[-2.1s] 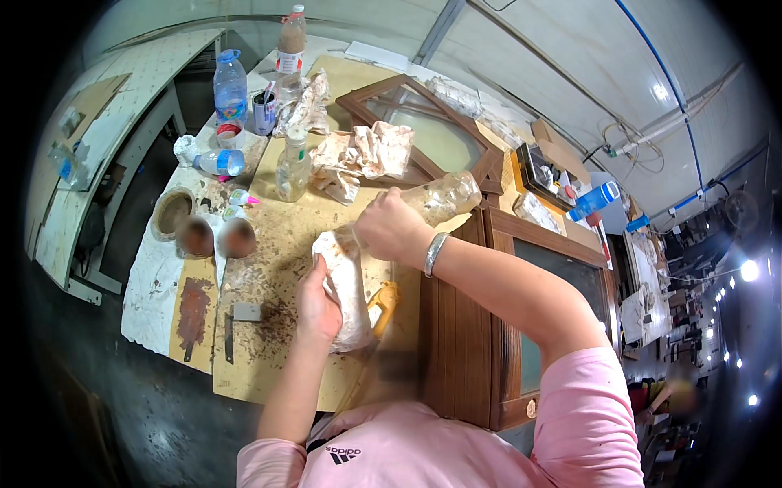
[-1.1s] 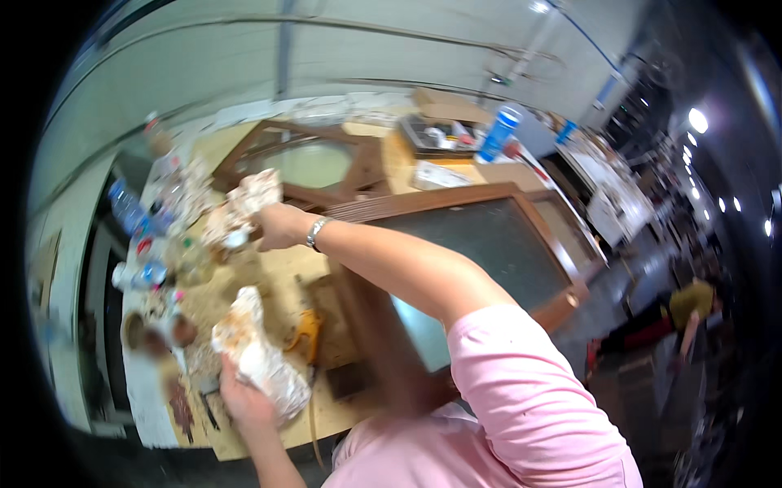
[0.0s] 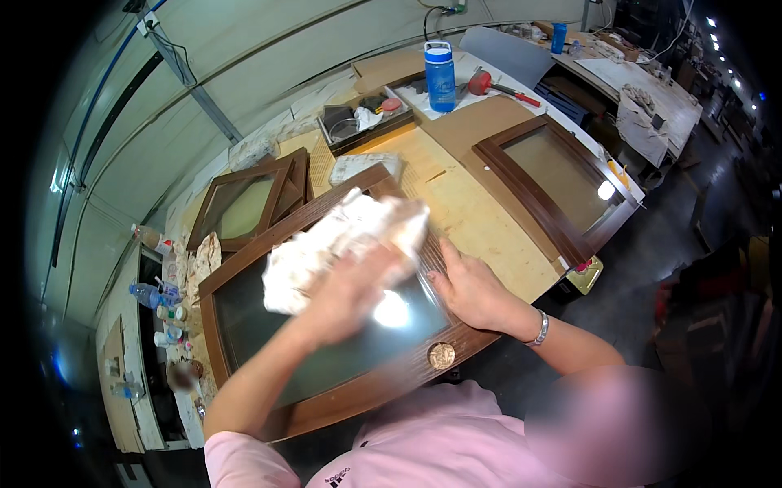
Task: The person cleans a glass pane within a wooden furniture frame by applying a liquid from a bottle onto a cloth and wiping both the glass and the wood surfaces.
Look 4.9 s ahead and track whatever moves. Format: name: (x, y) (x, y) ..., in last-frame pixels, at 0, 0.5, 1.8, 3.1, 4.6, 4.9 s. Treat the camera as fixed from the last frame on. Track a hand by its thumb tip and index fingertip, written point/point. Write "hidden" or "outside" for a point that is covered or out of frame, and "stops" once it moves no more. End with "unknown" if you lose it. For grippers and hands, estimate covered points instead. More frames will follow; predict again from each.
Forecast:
stained white wiping cloth: (342, 248) (343, 264) (243, 266) (278, 313) (308, 292) (312, 311)
large wood-framed glass cabinet door: (342, 311) (342, 312) (337, 305) (334, 301) (341, 298) (344, 292)
left hand: (377, 297)/(388, 256) (367, 312)/(377, 276) (286, 262)/(294, 243) (308, 345)/(329, 331) (369, 339)/(401, 316) (346, 362)/(379, 360)

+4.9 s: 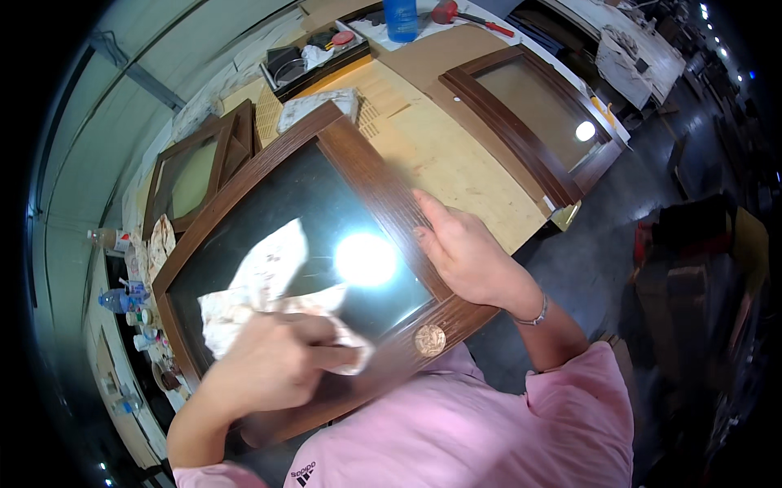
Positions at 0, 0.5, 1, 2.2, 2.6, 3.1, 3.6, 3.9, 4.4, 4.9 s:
stained white wiping cloth: (269, 299) (267, 315) (239, 225) (225, 242) (200, 262) (192, 278) (258, 330) (211, 341) (233, 335) (215, 262)
large wood-framed glass cabinet door: (305, 262) (300, 268) (303, 269) (291, 279) (292, 283) (297, 280) (294, 274) (299, 273) stops
left hand: (319, 353)/(356, 345) (341, 337)/(367, 314) (306, 239)/(331, 215) (311, 223)/(321, 200) (265, 227)/(266, 202) (232, 260)/(243, 231) (302, 341)/(315, 320) (254, 340)/(260, 307) (288, 341)/(301, 312) (283, 238)/(290, 209)
right hand: (420, 232)/(419, 196) (417, 233)/(417, 197) (417, 232)/(417, 198) (423, 232)/(422, 192) (428, 231)/(425, 192) (370, 172)/(382, 155) (341, 159)/(376, 147) (342, 157)/(377, 147) (341, 158)/(381, 145) (338, 150)/(377, 149)

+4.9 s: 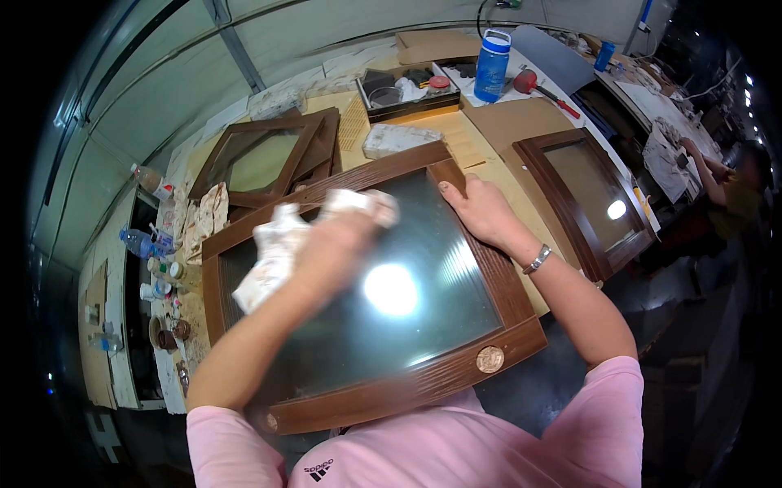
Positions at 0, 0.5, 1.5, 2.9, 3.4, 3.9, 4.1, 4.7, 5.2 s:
stained white wiping cloth: (293, 244) (355, 276) (350, 195) (397, 329) (397, 315) (427, 300) (415, 306) (427, 292) (428, 304)
large wood-framed glass cabinet door: (367, 287) (364, 278) (377, 289) (379, 270) (369, 277) (356, 283) (356, 279) (353, 283) (355, 272)
left hand: (368, 245)/(384, 221) (436, 296)/(459, 270) (422, 185)/(432, 175) (445, 402)/(483, 394) (433, 405)/(469, 393) (482, 338)/(521, 324) (474, 341)/(507, 327) (481, 323)/(513, 320) (472, 355)/(508, 351)
right hand: (438, 184)/(464, 194) (452, 170)/(462, 202) (482, 285)/(493, 248) (503, 267)/(487, 250) (467, 242)/(469, 217) (460, 237)/(463, 216) (462, 236)/(467, 215) (451, 243)/(466, 219) (453, 237)/(468, 218)

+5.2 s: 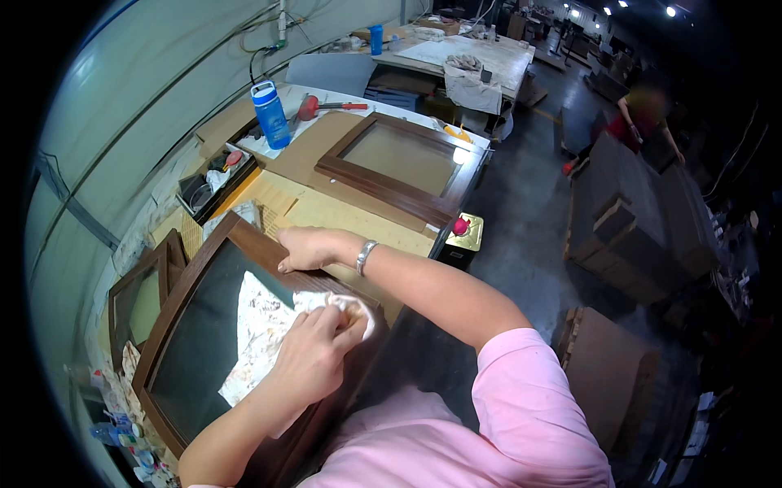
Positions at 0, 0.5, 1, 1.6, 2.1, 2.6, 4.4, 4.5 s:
stained white wiping cloth: (271, 332) (215, 424) (225, 438) (230, 422) (201, 472) outside stops
large wood-framed glass cabinet door: (232, 344) (250, 348) (249, 344) (247, 338) (251, 347) (249, 344) (211, 390) (211, 391)
left hand: (338, 351)/(361, 329) (227, 404)/(236, 384) (279, 460)/(275, 429) (286, 447)/(281, 417) outside/(214, 483) outside outside/(217, 487) outside
right hand: (281, 273)/(288, 252) (280, 260)/(299, 250) (277, 257)/(301, 242) (279, 253)/(303, 241) (283, 250)/(302, 225) (283, 248)/(302, 229) (291, 470)/(264, 444) (290, 470)/(263, 445)

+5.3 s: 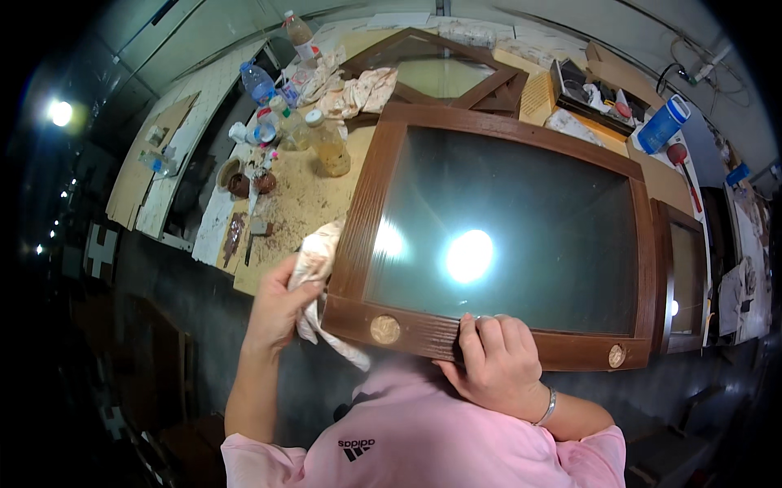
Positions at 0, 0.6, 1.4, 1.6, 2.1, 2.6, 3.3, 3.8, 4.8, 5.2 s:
stained white wiping cloth: (315, 274) (381, 193) (438, 252) (399, 187) (536, 188) (417, 164) (425, 180) (425, 180) (427, 164) (429, 165)
large wood-framed glass cabinet door: (507, 229) (513, 234) (514, 235) (518, 240) (517, 241) (526, 247) (525, 242) (531, 244) stops
flat dark sanding pad: hidden hidden hidden hidden hidden hidden (366, 279) (324, 218) (638, 383) (667, 371)
left hand: (322, 282)/(323, 249) (400, 254)/(412, 225) (480, 362)/(512, 314) (461, 231)/(469, 180) (584, 263)/(600, 225) (469, 183)/(487, 155) (336, 216)/(337, 207) (319, 243)/(317, 196) (477, 183)/(493, 144) (480, 185)/(500, 147)
right hand: (444, 356)/(467, 317) (456, 366)/(463, 341) (551, 335)/(571, 316) (557, 344)/(574, 326) (559, 359)/(580, 357) (567, 347)/(582, 333) (585, 377)/(610, 351) (520, 392)/(545, 367) (625, 381)/(658, 386) (662, 371)/(684, 368)

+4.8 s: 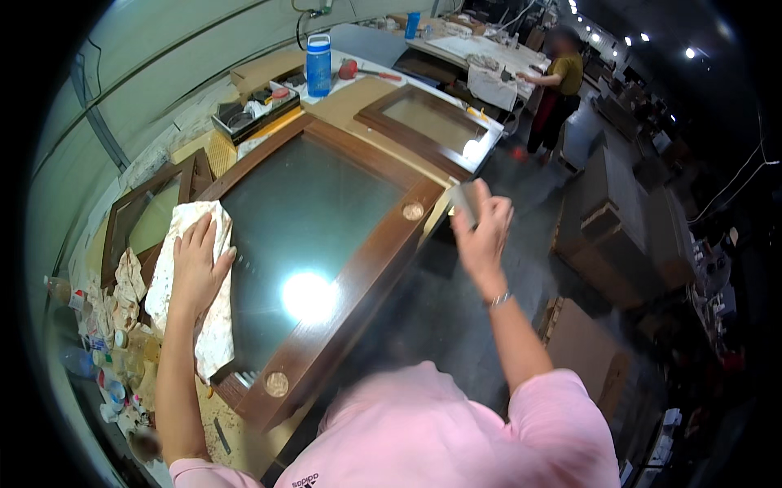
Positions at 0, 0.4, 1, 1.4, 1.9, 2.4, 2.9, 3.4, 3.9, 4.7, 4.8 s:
flat dark sanding pad: (464, 201) (479, 171) (235, 448) (245, 430) (266, 440) hidden hidden hidden hidden hidden hidden
small gray sanding block: hidden hidden hidden hidden (192, 453) (209, 461) (453, 207) (464, 182) (455, 188) (311, 300) (349, 184)
left hand: (228, 254)/(211, 221) (230, 253)/(216, 217) (239, 240)/(221, 210) (137, 318)/(131, 290) (199, 454)/(185, 452) (257, 483)/(204, 440) (206, 284)/(192, 248) (211, 276)/(202, 246) (215, 271)/(206, 242) (220, 268)/(208, 245) (207, 270)/(198, 255)
right hand: (451, 213)/(477, 183) (474, 175)/(486, 153) (274, 479)/(232, 459) (273, 453)/(227, 437) (265, 430)/(241, 426) (218, 449)/(218, 456) (445, 207)/(446, 195) (451, 184)/(460, 175) (440, 194)/(453, 183) (303, 313)/(288, 279) (339, 204)/(341, 179)

